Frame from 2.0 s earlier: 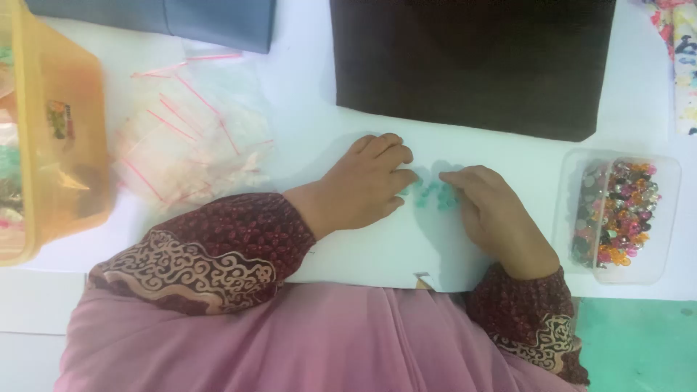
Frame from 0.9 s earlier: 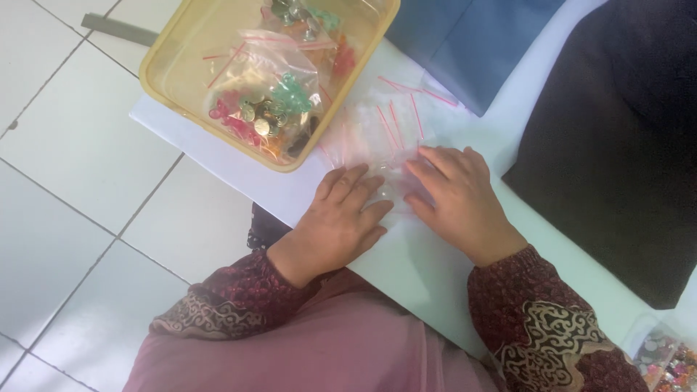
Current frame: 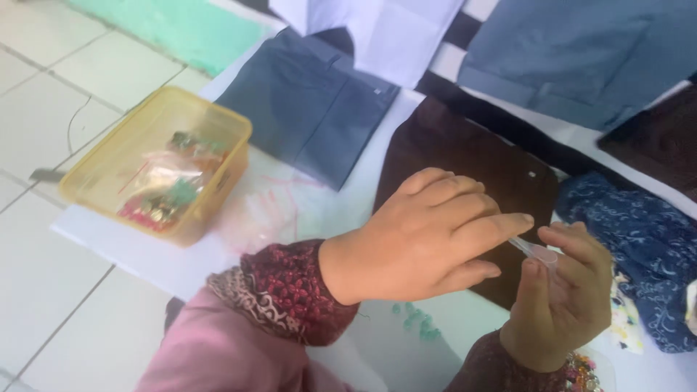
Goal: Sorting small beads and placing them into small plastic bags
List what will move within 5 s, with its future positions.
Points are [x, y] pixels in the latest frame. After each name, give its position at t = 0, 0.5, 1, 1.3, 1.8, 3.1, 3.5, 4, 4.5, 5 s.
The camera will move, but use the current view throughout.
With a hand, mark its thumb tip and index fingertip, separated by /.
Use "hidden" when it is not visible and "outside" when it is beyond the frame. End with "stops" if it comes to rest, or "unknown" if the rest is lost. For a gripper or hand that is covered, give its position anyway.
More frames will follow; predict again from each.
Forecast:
small clear zip bag with red seal: [536, 254] [546, 241] [518, 241] [516, 239] [519, 247] [500, 235] [496, 232] [513, 225] [513, 219] [510, 227]
left hand: [497, 272]/[521, 221] [514, 223]/[508, 229] [497, 223]/[507, 231] [503, 243]/[526, 212] [507, 236]/[505, 239] [484, 229]/[475, 230] [490, 246]/[498, 221] [490, 218]/[491, 197] [520, 223]/[536, 196] [510, 232]/[530, 203]
right hand: [539, 255]/[531, 261] [545, 246]/[543, 243] [524, 244]/[548, 227] [545, 242]/[540, 246] [545, 244]/[544, 243] [501, 245]/[502, 240] [519, 241]/[520, 241] [539, 236]/[531, 244] [517, 232]/[513, 232] [536, 236]/[516, 221]

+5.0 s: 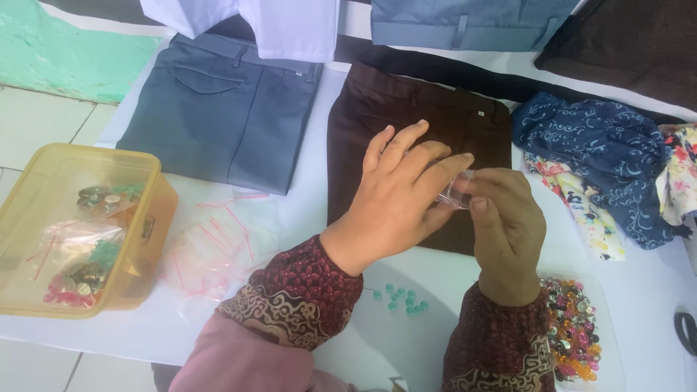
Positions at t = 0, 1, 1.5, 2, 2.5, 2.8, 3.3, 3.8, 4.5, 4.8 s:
small clear zip bag with red seal: [453, 191] [456, 186] [449, 177] [439, 220] [387, 269] [390, 274] [393, 282] [396, 290] [410, 246] [412, 256]
pinch of teal beads: [418, 308] [418, 308] [418, 308] [418, 308] [418, 308] [419, 304] [429, 303] [403, 289] hidden hidden
left hand: [456, 194]/[466, 160] [462, 190]/[472, 164] [459, 187]/[464, 174] [443, 239]/[448, 199] [393, 288]/[400, 253] [394, 292]/[403, 260] [393, 299]/[404, 268] [399, 306]/[408, 275] [413, 258]/[416, 222] [406, 269]/[420, 238]
right hand: [479, 194]/[458, 182] [453, 195]/[455, 188] [457, 196]/[471, 188] [482, 230]/[480, 223] [442, 311]/[436, 302] [418, 313]/[423, 300] [430, 307]/[429, 297] [413, 293]/[416, 279] [401, 290]/[409, 285] [413, 288]/[430, 304]

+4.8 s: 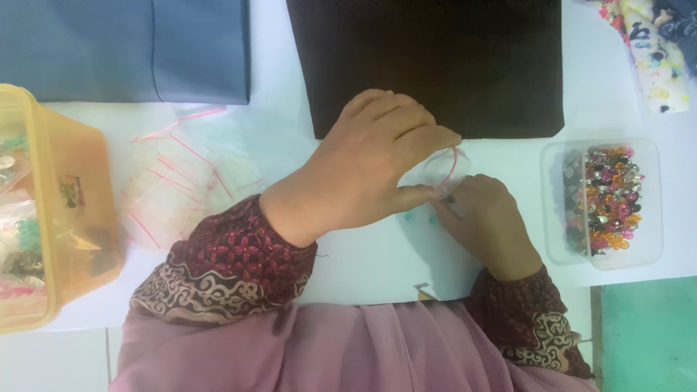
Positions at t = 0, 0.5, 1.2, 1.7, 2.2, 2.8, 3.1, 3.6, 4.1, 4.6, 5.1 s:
small clear zip bag with red seal: [441, 171] [442, 189] [411, 149] [418, 165] [394, 149] [398, 157] [412, 159] [396, 153] [395, 152] [394, 134] [375, 139]
small teal bead: hidden hidden hidden hidden hidden hidden hidden hidden hidden [395, 216] [412, 210]
pinch of teal beads: [411, 200] [411, 200] [411, 200] [411, 200] [411, 200] [411, 200] [411, 200] [406, 197] [418, 185] [452, 183] hidden
left hand: [432, 187]/[454, 147] [440, 221]/[462, 172] [411, 179]/[431, 129] [412, 194]/[439, 150] [403, 179]/[415, 140] [396, 183]/[416, 144] [405, 186]/[427, 143] [398, 187]/[417, 144] [396, 180]/[413, 139] [406, 170]/[413, 121] [382, 173]/[395, 122]
right hand: [433, 194]/[456, 210] [488, 197]/[500, 190] [442, 219]/[444, 226] [458, 182]/[470, 167] [423, 207]/[413, 195] [446, 182]/[443, 179] [454, 164]/[458, 160] [406, 206]/[417, 199] [419, 191]/[417, 183] [461, 176]/[460, 185] [428, 210]/[425, 213]

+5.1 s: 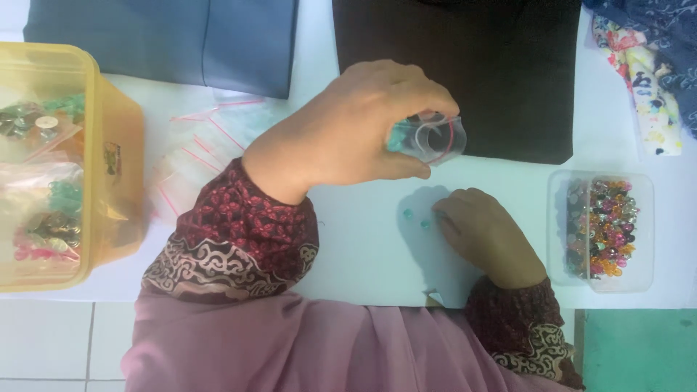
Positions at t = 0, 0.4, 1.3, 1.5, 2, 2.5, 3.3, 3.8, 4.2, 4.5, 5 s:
small clear zip bag with red seal: [427, 138] [441, 170] [432, 151] [437, 170] [416, 174] [536, 145] [513, 97] [520, 133] [517, 95] [516, 82] [524, 96]
small teal bead: [408, 213] [408, 213] [408, 213] [408, 213] [409, 214] [675, 210] hidden hidden hidden hidden hidden
small teal bead: [425, 223] [425, 223] [515, 207] [456, 174] hidden hidden hidden hidden hidden hidden hidden
small teal bead: [435, 215] [466, 182] hidden hidden hidden hidden hidden hidden hidden hidden hidden
left hand: [426, 172]/[451, 124] [433, 200]/[460, 159] [429, 188]/[458, 140] [436, 206]/[462, 166] [410, 218]/[443, 156] [523, 203]/[590, 104] [516, 139]/[540, 70] [508, 113]/[530, 82] [501, 58]/[501, 60] [497, 39]/[493, 45] [500, 57]/[501, 59]
right hand: [446, 219]/[442, 222] [468, 185]/[477, 179] [508, 205]/[525, 212] [481, 193]/[497, 186] [415, 226]/[405, 212] [640, 219]/outside [557, 131]/[563, 111] [573, 121]/[556, 139] [649, 67]/[628, 67] [577, 89]/[584, 69] [595, 67]/[595, 74]

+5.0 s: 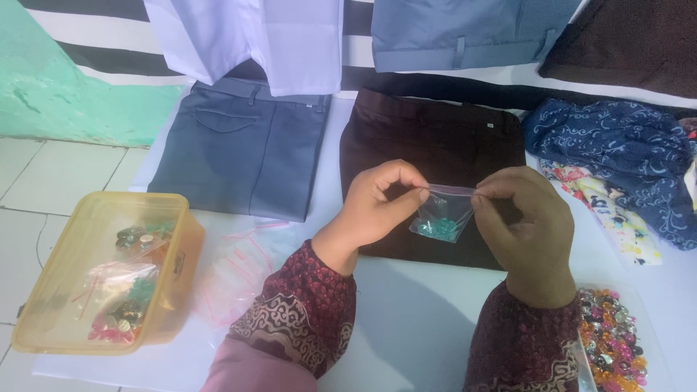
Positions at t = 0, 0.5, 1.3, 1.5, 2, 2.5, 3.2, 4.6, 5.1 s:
small clear zip bag with red seal: [443, 213] [446, 211] [444, 218] [461, 203] [450, 184] [448, 181] [431, 188] [443, 180] [446, 176]
left hand: [425, 192]/[424, 193] [426, 191]/[427, 195] [431, 194]/[435, 194] [446, 220]/[449, 200] [431, 191]/[429, 195] [432, 190]/[434, 190] [414, 175]/[416, 179] [412, 175]/[417, 173] [418, 173]/[423, 158]
right hand: [479, 196]/[479, 200] [484, 196]/[482, 204] [477, 196]/[476, 203] [498, 197]/[497, 203] [480, 200]/[486, 171] [460, 185]/[457, 187] [442, 212]/[440, 202] [470, 182]/[489, 151] [457, 175]/[459, 174]

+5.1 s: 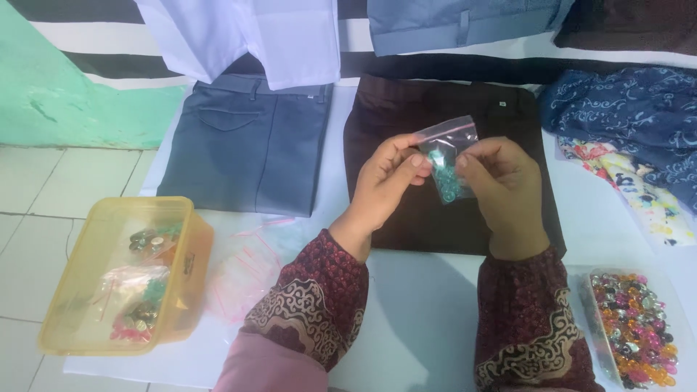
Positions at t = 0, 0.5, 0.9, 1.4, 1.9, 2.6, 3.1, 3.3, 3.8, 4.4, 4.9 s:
small clear zip bag with red seal: [448, 159] [445, 153] [434, 146] [430, 151] [428, 164] [409, 257] [409, 259] [410, 260] [410, 259] [409, 270] [409, 269]
left hand: [418, 158]/[423, 142] [439, 177]/[435, 158] [422, 170]/[420, 154] [420, 176]/[421, 158] [415, 177]/[415, 168] [400, 257]/[404, 256] [400, 257]/[404, 250] [399, 262]/[401, 254] [396, 264]/[399, 254] [392, 263]/[394, 260] [393, 259]/[396, 253]
right hand: [459, 158]/[462, 156] [456, 151]/[459, 154] [452, 156]/[455, 150] [426, 177]/[438, 147] [430, 183]/[432, 164] [416, 265]/[415, 263] [418, 262]/[418, 260] [421, 264]/[419, 260] [423, 266]/[421, 260] [425, 266]/[420, 258] [424, 255]/[420, 252]

